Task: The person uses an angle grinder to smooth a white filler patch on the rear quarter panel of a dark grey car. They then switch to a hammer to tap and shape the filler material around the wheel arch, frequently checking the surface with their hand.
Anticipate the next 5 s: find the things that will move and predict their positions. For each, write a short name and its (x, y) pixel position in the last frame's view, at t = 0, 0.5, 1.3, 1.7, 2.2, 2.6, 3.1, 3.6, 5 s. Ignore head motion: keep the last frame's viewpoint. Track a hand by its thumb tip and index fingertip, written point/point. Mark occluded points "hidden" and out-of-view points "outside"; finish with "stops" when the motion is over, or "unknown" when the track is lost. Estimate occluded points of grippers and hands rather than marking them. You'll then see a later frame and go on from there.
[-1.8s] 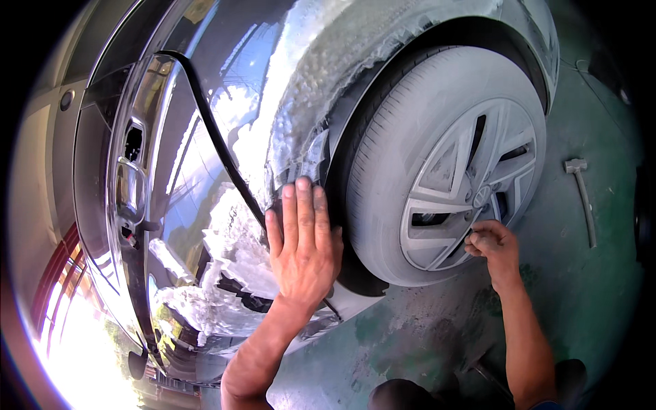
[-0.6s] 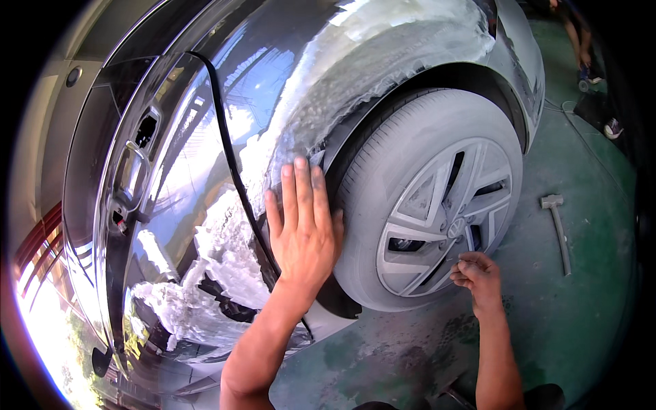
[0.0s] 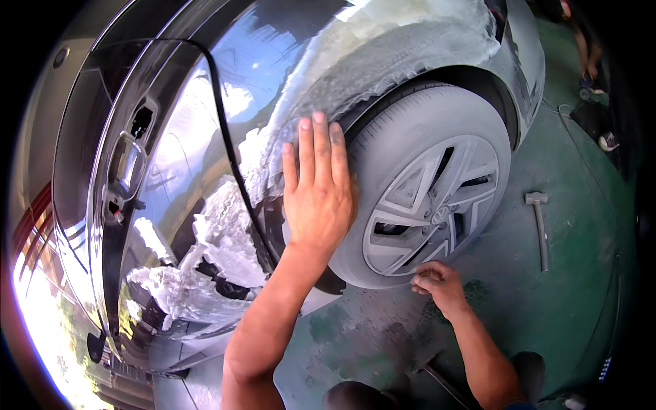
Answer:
cross-peen hammer with worn steel head: (441, 381) (441, 381) (453, 371) (415, 370) (452, 262) (371, 223) (322, 200) (319, 195) (386, 205)
left hand: (342, 182)/(328, 132) outside outside (295, 391)/(276, 376) (337, 201)/(309, 153) (332, 208)/(300, 167) (342, 225)/(318, 187) (344, 226)/(316, 190) (327, 214)/(309, 178)
right hand: (418, 279)/(419, 273) (441, 331)/(440, 327) (450, 371)/(456, 366) (405, 370)/(410, 372) (444, 288)/(440, 287) (382, 243)/(390, 229) (339, 221)/(356, 208) (338, 222)/(354, 207) (383, 232)/(391, 222)

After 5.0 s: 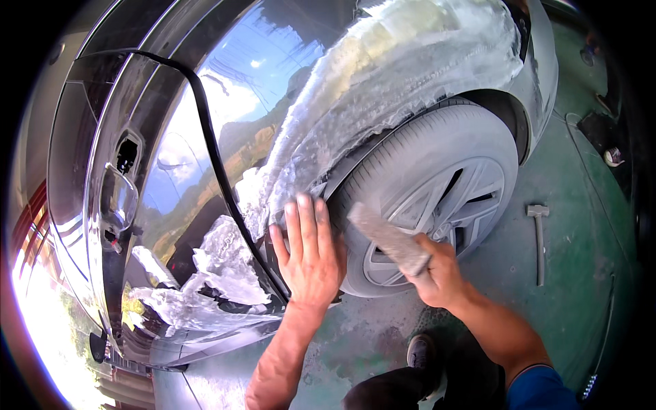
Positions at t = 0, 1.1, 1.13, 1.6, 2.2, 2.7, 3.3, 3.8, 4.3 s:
cross-peen hammer with worn steel head: (400, 244) (408, 190) (408, 189) (380, 183) (436, 203) (392, 187) (383, 173) (411, 197) (379, 205)
left hand: (336, 236)/(318, 202) (351, 225)/(348, 183) unknown
right hand: (393, 264)/(401, 251) (389, 208)/(403, 196) (389, 207)/(402, 195) (380, 205)/(399, 193) (421, 228)/(427, 224) (386, 218)/(389, 202) (389, 210)/(395, 208) (402, 227)/(403, 220) (366, 233)/(375, 220)

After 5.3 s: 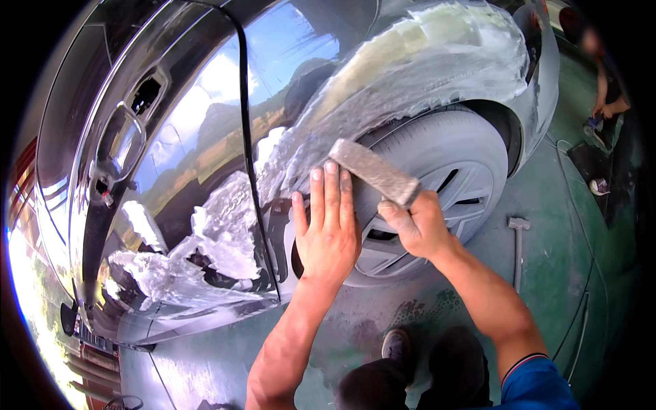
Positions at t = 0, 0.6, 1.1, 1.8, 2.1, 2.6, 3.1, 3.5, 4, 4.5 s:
cross-peen hammer with worn steel head: (383, 180) (367, 206) (353, 207) (413, 238) (338, 240) (336, 219) (512, 269) (530, 264) (461, 159) (444, 141)
left hand: (349, 216)/(337, 182) (347, 219)/(326, 179) (341, 237)/(326, 210) (341, 230)/(318, 191) (339, 240)/(317, 206) (333, 240)/(311, 208) (439, 120)/(454, 79) (402, 135)/(420, 91) (373, 158)/(388, 115) (363, 158)/(379, 124)
right hand: (374, 204)/(386, 199) (373, 230)/(386, 222) (361, 223)/(380, 217) (413, 259)/(418, 250) (348, 251)/(366, 236) (350, 238)/(373, 227) (503, 281)/(492, 292) (522, 277)/(507, 286) (453, 184)/(454, 186) (427, 161)/(431, 158)

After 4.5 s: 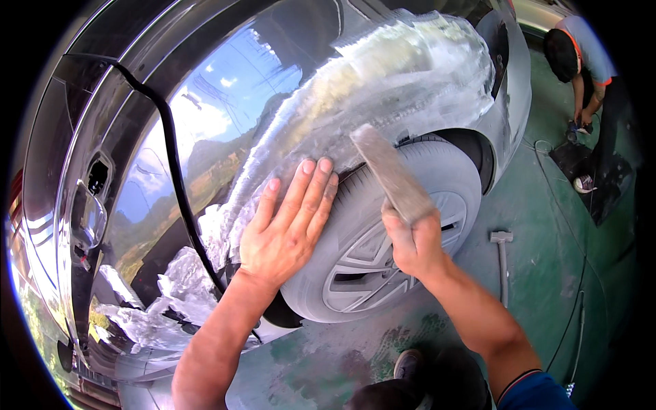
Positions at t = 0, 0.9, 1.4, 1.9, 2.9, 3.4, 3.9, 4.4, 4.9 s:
cross-peen hammer with worn steel head: (397, 184) (381, 190) (378, 207) (380, 209) (427, 190) (393, 171) (394, 181) (417, 188) (392, 201)
left hand: (312, 212)/(326, 175) (314, 213)/(327, 178) (315, 218)/(327, 183) (316, 219)/(326, 189) (342, 185)/(358, 141) (325, 206)/(339, 170) (326, 208)/(339, 172) (326, 208)/(338, 175) (323, 210)/(333, 179)
right hand: (377, 212)/(384, 204) (374, 211)/(385, 202) (368, 220)/(377, 210) (364, 220)/(377, 211) (412, 216)/(415, 214) (388, 201)/(395, 193) (379, 203)/(389, 195) (394, 212)/(400, 200) (377, 217)/(391, 205)

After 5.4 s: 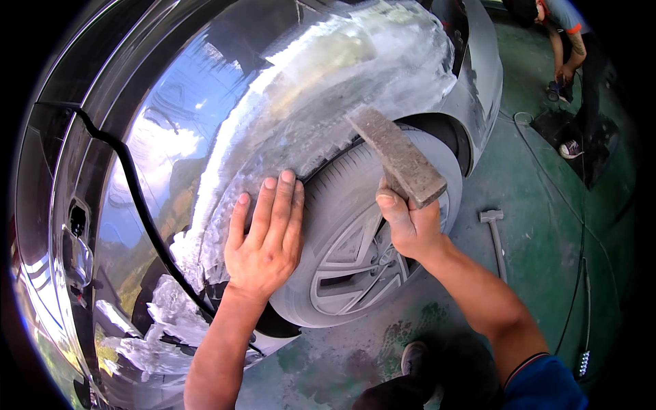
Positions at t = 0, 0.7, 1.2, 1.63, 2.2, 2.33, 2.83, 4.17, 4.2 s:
cross-peen hammer with worn steel head: (396, 169) (390, 171) (387, 171) (380, 167) (404, 176) (380, 159) (369, 160) (387, 148) (385, 148)
left hand: (288, 219)/(293, 189) (286, 219)/(291, 189) (286, 218)/(291, 187) (289, 217)/(295, 184) (318, 193)/(328, 149) (306, 205)/(316, 164) (305, 206)/(314, 167) (290, 201)/(300, 162) (290, 201)/(300, 162)
right hand: (366, 195)/(375, 188) (361, 198)/(373, 190) (360, 200)/(370, 187) (375, 200)/(382, 194) (390, 206)/(393, 196) (365, 193)/(376, 189) (351, 186)/(367, 181) (373, 173)/(385, 174) (373, 175)/(385, 176)

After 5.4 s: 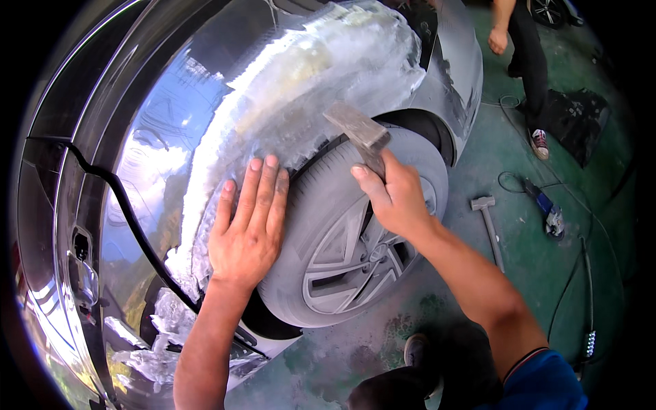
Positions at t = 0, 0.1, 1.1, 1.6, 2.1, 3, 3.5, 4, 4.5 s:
cross-peen hammer with worn steel head: (367, 146) (366, 155) (350, 141) (429, 178) (386, 118) (379, 127) (335, 154) (470, 223) (519, 187)
left hand: (271, 212)/(277, 172) (271, 216)/(278, 173) (272, 212)/(278, 172) (342, 150)/(357, 107) (288, 194)/(298, 154) (288, 199)/(301, 155) (285, 196)/(295, 150) (384, 131)/(400, 83) (365, 121)/(394, 82)
right hand: (351, 171)/(368, 172) (348, 178)/(365, 177) (344, 169)/(358, 164) (414, 195)/(418, 202) (369, 145)/(383, 155) (359, 152)/(374, 158) (342, 179)/(362, 177) (454, 227)/(454, 243) (503, 182)/(497, 198)

